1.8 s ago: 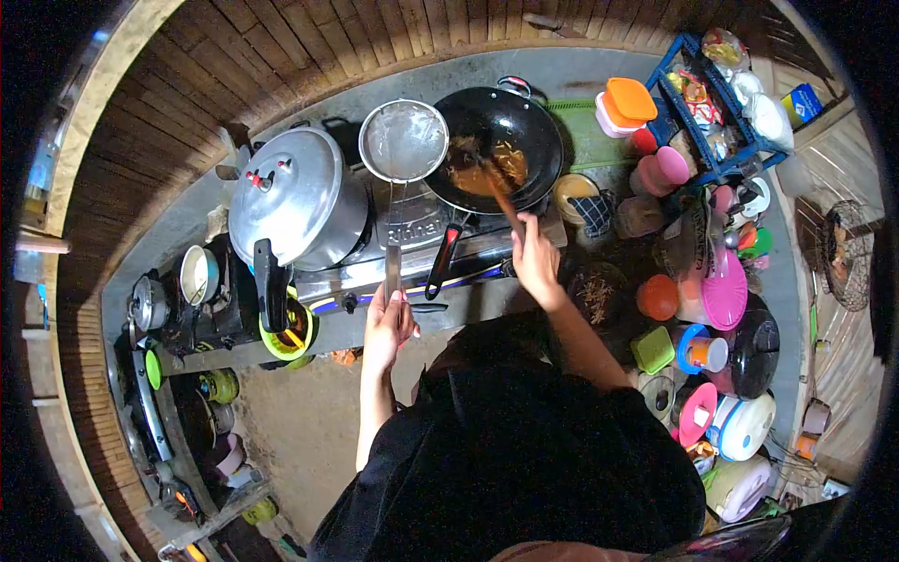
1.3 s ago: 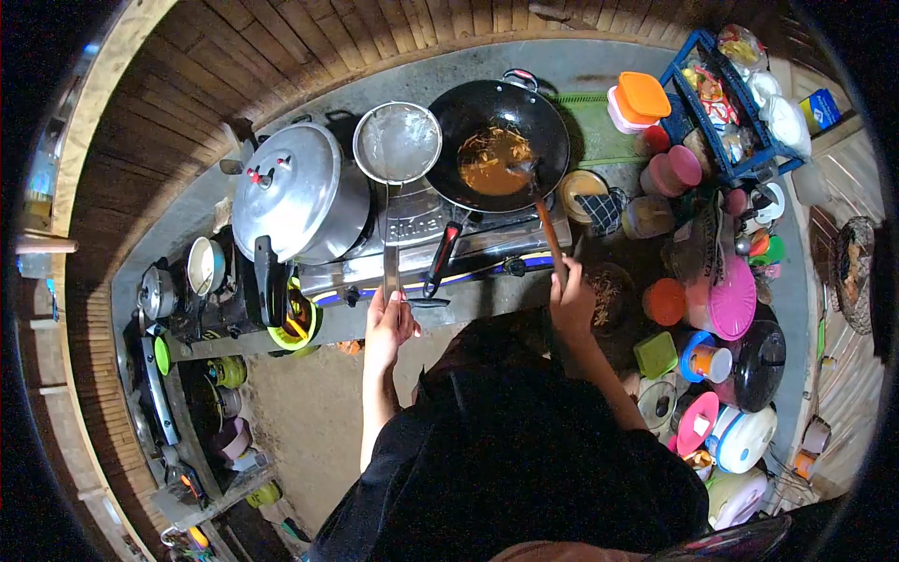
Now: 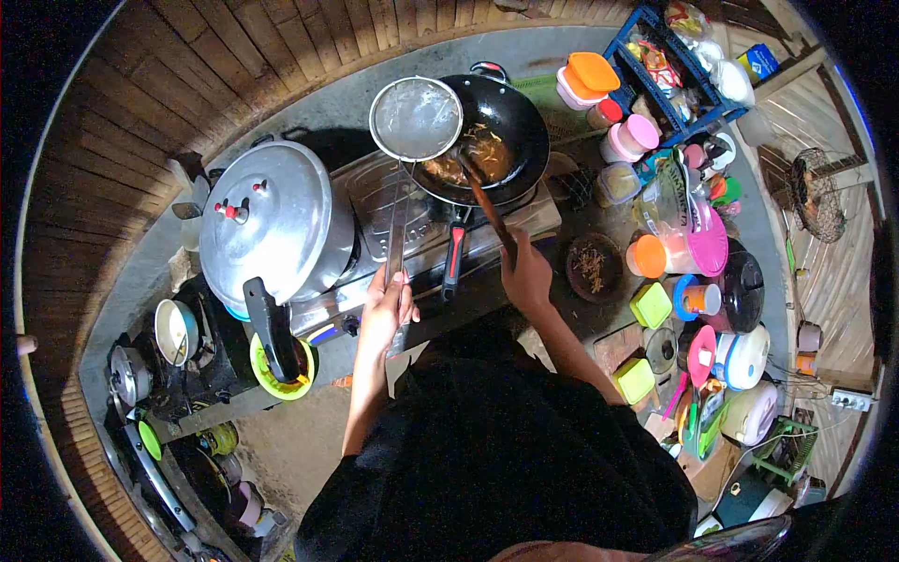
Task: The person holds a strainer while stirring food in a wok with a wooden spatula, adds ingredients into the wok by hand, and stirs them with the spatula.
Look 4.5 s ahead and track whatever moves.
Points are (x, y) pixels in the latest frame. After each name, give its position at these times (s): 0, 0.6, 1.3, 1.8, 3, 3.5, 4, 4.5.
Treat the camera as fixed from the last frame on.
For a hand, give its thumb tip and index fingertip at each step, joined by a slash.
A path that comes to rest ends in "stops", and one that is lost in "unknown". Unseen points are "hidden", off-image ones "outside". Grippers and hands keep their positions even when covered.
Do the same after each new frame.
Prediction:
metal mesh strainer: (414, 131) (403, 138) (417, 142) (418, 152) (473, 190) (404, 269) (386, 231) (363, 187)
wooden-handled spatula: (486, 205) (531, 225) (500, 177) (516, 178) (581, 233) (565, 261) (539, 208) (513, 186)
left hand: (399, 268)/(407, 275) (394, 274)/(402, 279) (424, 292)/(431, 296) (435, 302)/(441, 308) (474, 340)/(479, 341) (427, 405)/(434, 406) (420, 366)/(427, 368) (412, 322)/(419, 322)
right hand: (505, 247)/(515, 227) (545, 272)/(558, 254) (515, 209)/(519, 193) (533, 211)/(536, 193) (595, 274)/(603, 256) (577, 296)/(587, 281) (556, 243)/(564, 227) (539, 214)/(541, 194)

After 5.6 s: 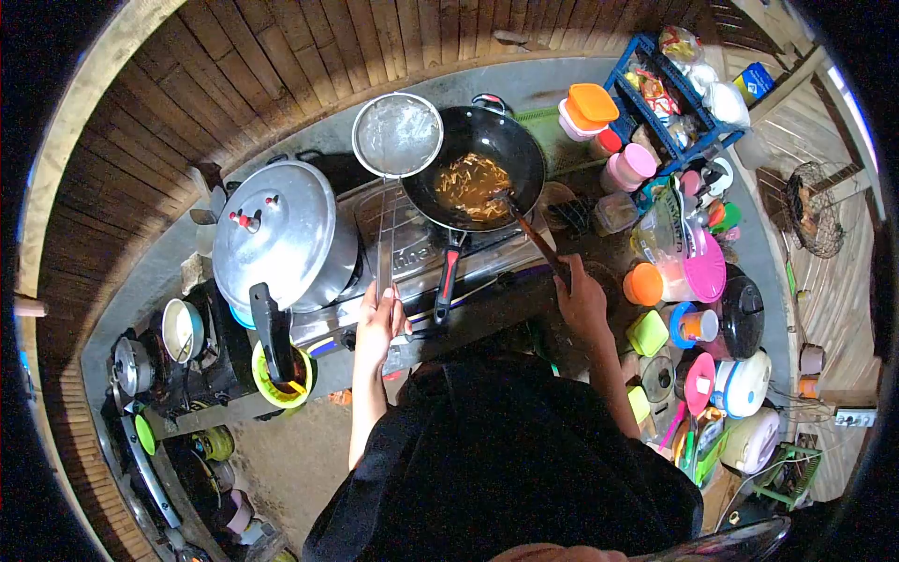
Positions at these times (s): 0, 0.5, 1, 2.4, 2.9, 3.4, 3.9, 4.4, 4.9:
metal mesh strainer: (396, 146) (409, 163) (408, 184) (419, 181) (411, 189) (402, 189) (408, 180) (392, 195) (406, 196)
wooden-handled spatula: (535, 239) (533, 226) (525, 199) (520, 191) (520, 238) (548, 208) (502, 212) (548, 233) (513, 194)
left hand: (392, 284)/(398, 289) (415, 299)/(421, 305) (429, 317)/(434, 321) (428, 319)/(434, 319) (430, 318)/(436, 322) (427, 319)/(433, 321) (427, 312)/(433, 315) (418, 324)/(423, 326) (430, 330)/(436, 332)
right hand: (557, 275)/(567, 258) (557, 260)/(561, 243) (548, 231)/(553, 214) (542, 222)/(547, 206) (550, 275)/(553, 256) (570, 236)/(574, 220) (528, 242)/(531, 226) (572, 265)/(576, 247) (531, 224)/(537, 208)

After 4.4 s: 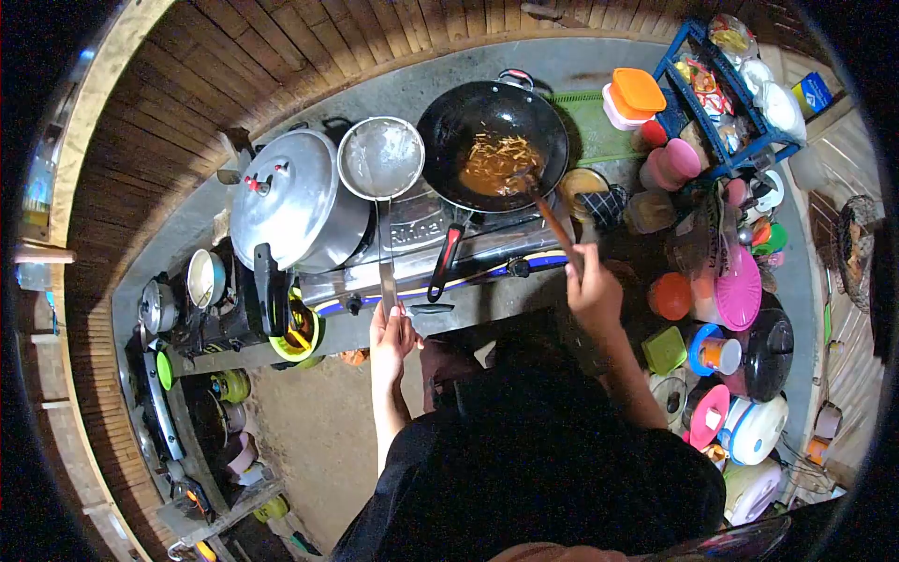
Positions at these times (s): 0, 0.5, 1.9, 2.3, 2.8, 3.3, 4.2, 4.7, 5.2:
metal mesh strainer: (381, 169) (392, 170) (438, 131) (424, 136) (416, 136) (376, 166) (419, 146) (419, 144) (410, 144)
wooden-handled spatula: (552, 222) (524, 176) (551, 209) stops
pinch of shredded ingredients: hidden hidden hidden (613, 299) (626, 233) (486, 145) hidden hidden hidden
left hand: (393, 300)/(400, 302) (402, 308)/(410, 311) (414, 267)/(422, 269) (409, 270)/(417, 272) (407, 272)/(415, 274) (388, 301)/(397, 300) (408, 280)/(416, 282) (408, 281)/(416, 282) (402, 278)/(409, 280)
right hand: (571, 262)/(579, 242) (538, 210)/(546, 193) (603, 294)/(608, 281) (628, 289)/(626, 285) (645, 229)/(635, 224) (496, 139)/(486, 136) (621, 292)/(628, 285) (613, 303)/(618, 297) (639, 292)/(634, 295)

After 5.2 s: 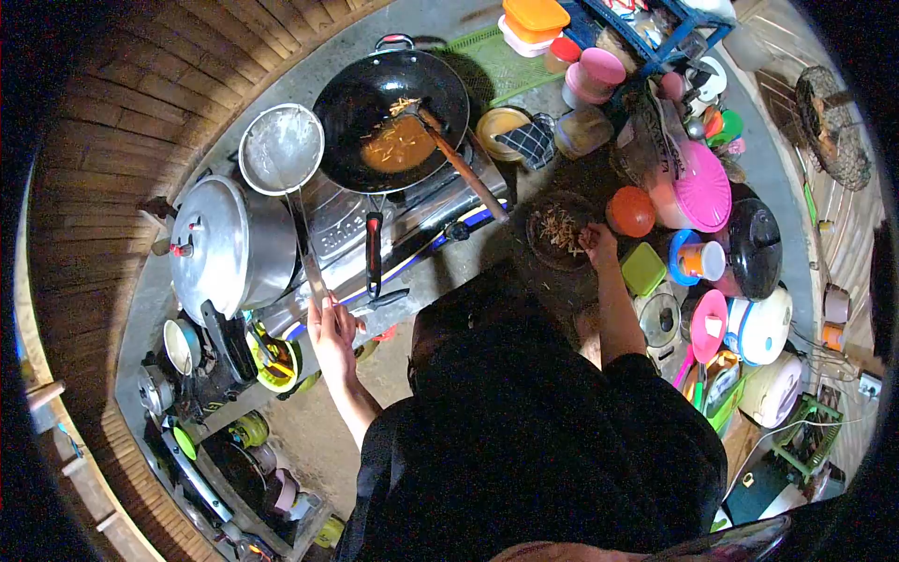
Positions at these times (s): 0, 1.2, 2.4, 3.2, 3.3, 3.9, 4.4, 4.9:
metal mesh strainer: (284, 160) (258, 200) (257, 207) (260, 213) (260, 215) (263, 205) (254, 182) (251, 168)
wooden-handled spatula: (459, 164) (459, 164) (452, 160) (484, 186) (463, 188) (483, 181) (413, 142) (441, 190)
pinch of shredded ingredients: (586, 237) (386, 112) (383, 116) (383, 116) (383, 116) hidden hidden hidden
left hand: (323, 294)/(331, 292) (319, 319)/(327, 320) (320, 325)/(329, 324) (324, 330)/(332, 329) (325, 332)/(333, 330) (321, 326)/(326, 325) (299, 309)/(305, 308) (293, 295)/(300, 292)
right hand: (595, 218)/(590, 222) (385, 116)/(370, 105) (480, 196)/(479, 160) (523, 214)/(514, 187) (507, 215)/(494, 189) (526, 214)/(518, 188) (446, 178)/(436, 154) (486, 238)/(480, 207)

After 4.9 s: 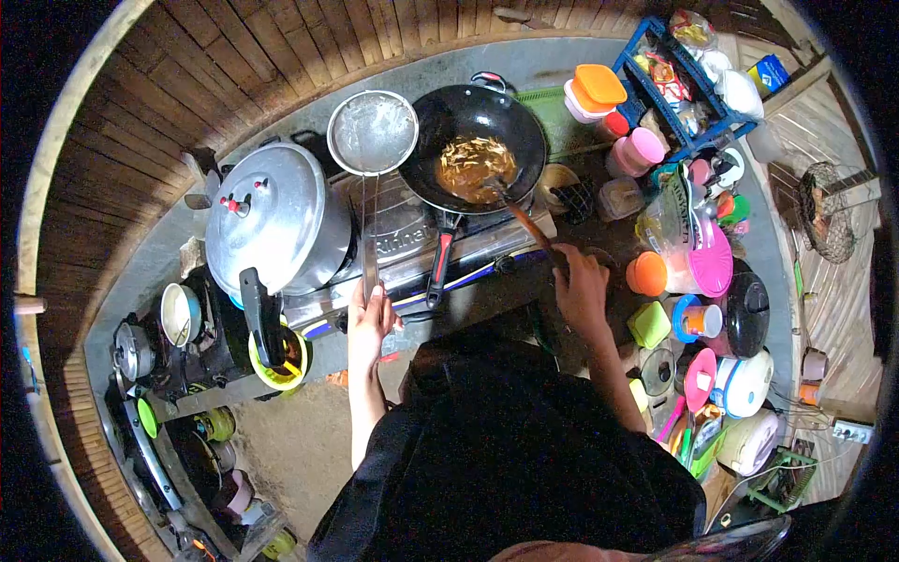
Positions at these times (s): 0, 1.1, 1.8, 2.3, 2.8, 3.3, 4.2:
metal mesh strainer: (372, 145) (377, 177) (372, 186) (338, 208) (354, 211) (352, 187) (388, 163)
wooden-handled spatula: (527, 222) (503, 191) (506, 237) (529, 233) (490, 204) (531, 238) (549, 225)
left hand: (377, 282)/(384, 281) (403, 316)/(408, 314) (383, 333)/(388, 328) (350, 351)/(356, 349) (360, 347)/(367, 345) (377, 326)/(384, 321) (415, 302)/(420, 303)
right hand: (559, 270)/(562, 243) (533, 224)/(530, 202) (533, 275)/(533, 252) (544, 266)/(549, 243) (512, 239)/(519, 221) (556, 278)/(564, 263) (571, 262)/(575, 248)

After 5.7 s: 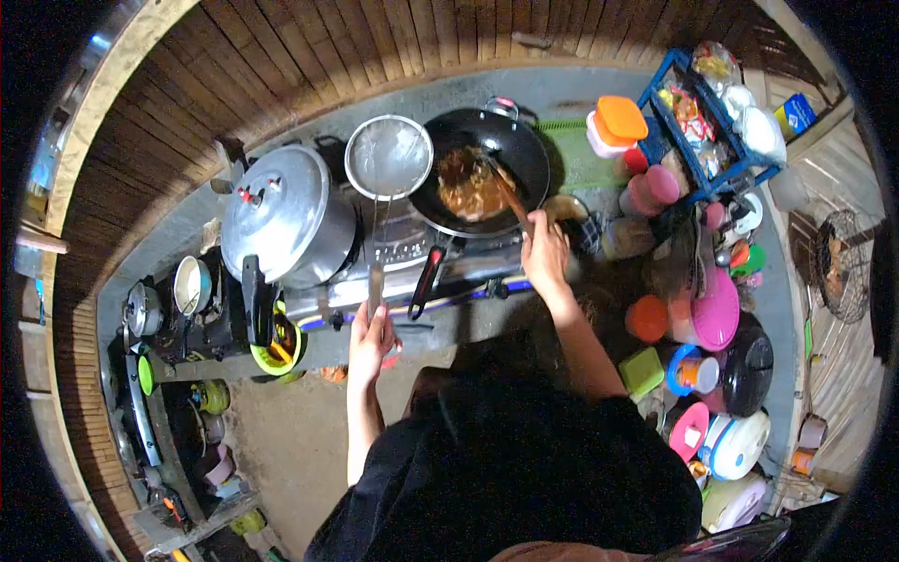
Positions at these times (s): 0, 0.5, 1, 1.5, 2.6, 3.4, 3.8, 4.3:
metal mesh strainer: (388, 167) (369, 177) (373, 181) (338, 193) (345, 207) (361, 197) (362, 187) (376, 188)
wooden-handled spatula: (511, 200) (508, 244) (519, 211) (478, 265) (491, 214) (502, 201) (518, 257) (524, 210)
left hand: (382, 304)/(387, 309) (374, 307)/(379, 307) (365, 317)/(371, 322) (338, 322)/(345, 326) (360, 327)/(367, 330) (378, 320)/(388, 324) (379, 311)/(386, 317) (386, 318)/(392, 324)
right hand: (529, 230)/(533, 215) (529, 290)/(535, 273) (530, 246)/(537, 230) (492, 309)/(500, 293) (503, 245)/(510, 226) (523, 238)/(525, 220) (537, 302)/(539, 284) (541, 242)/(544, 225)

